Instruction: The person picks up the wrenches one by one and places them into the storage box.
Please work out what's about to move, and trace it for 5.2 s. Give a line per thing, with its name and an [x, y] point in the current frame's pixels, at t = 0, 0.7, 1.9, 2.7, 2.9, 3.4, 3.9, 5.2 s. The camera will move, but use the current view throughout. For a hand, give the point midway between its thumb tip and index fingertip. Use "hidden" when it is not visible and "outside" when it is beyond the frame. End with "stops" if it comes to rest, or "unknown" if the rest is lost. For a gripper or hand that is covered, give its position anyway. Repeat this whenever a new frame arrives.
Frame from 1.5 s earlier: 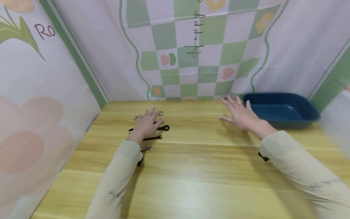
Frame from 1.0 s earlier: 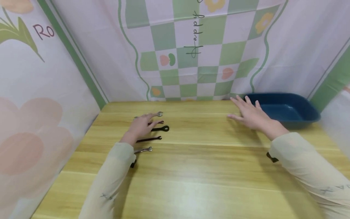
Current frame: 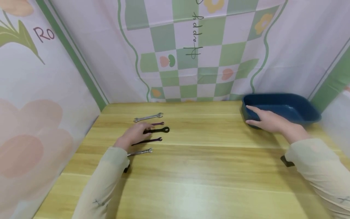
dark blue storage box: [281, 110] [281, 110] [276, 112] [270, 114] [268, 115] [266, 115] [262, 117] [252, 121]
right hand: [253, 114] [258, 117] [252, 120] [247, 123] [246, 123] [244, 124] [240, 126] [228, 130]

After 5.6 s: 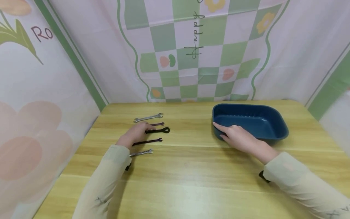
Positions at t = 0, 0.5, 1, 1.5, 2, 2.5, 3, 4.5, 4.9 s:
dark blue storage box: [249, 122] [243, 123] [236, 124] [229, 124] [224, 126] [220, 128] [216, 129] stops
right hand: [224, 130] [218, 131] [212, 132] [205, 133] [199, 134] [195, 136] [191, 138] [190, 140] [196, 136]

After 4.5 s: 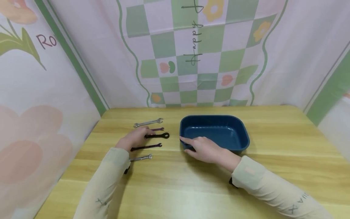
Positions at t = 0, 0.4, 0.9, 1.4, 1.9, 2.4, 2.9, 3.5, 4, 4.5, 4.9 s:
large black wrench: [149, 136] [150, 137] [150, 138] [149, 137] [147, 136] [150, 136] [154, 133] [164, 129] [174, 128] [182, 129] [189, 130]
left hand: [158, 136] [159, 137] [158, 139] [157, 139] [154, 138] [155, 137] [159, 134] [170, 130] [180, 129] [188, 130] [195, 130]
right hand: [189, 144] [195, 141] [214, 134] [230, 128] [243, 128] [245, 131] [246, 133] unknown

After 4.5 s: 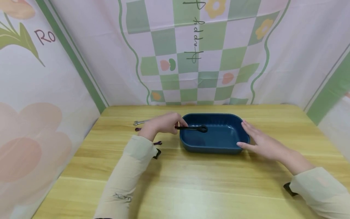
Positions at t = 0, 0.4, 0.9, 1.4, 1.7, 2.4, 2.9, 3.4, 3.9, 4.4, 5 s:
large black wrench: [183, 128] [189, 128] [201, 128] [208, 126] [213, 126] [216, 132] [216, 136] [214, 141] [211, 142] stops
left hand: [189, 128] [195, 129] [206, 128] [213, 127] [218, 127] [222, 133] [223, 138] [221, 142] [220, 144] [219, 143] [219, 141]

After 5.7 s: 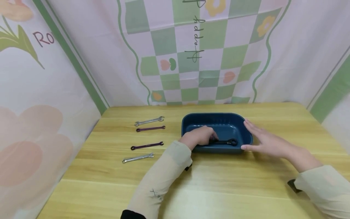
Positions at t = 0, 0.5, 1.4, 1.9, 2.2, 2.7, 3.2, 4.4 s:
left hand: [221, 140] [223, 135] [214, 128] [207, 129] [202, 130] [189, 133] [175, 138] [154, 144]

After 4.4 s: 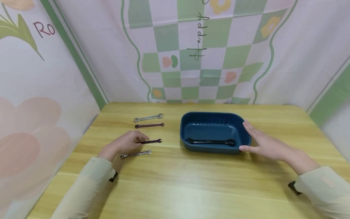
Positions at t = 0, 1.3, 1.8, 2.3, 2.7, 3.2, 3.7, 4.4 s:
dark purple wrench: [147, 142] [150, 140] [148, 140] [146, 139] [148, 139] [154, 134] [160, 130] [172, 124]
left hand: [153, 142] [153, 142] [151, 142] [152, 143] [153, 142] [160, 136] [166, 130] [178, 125]

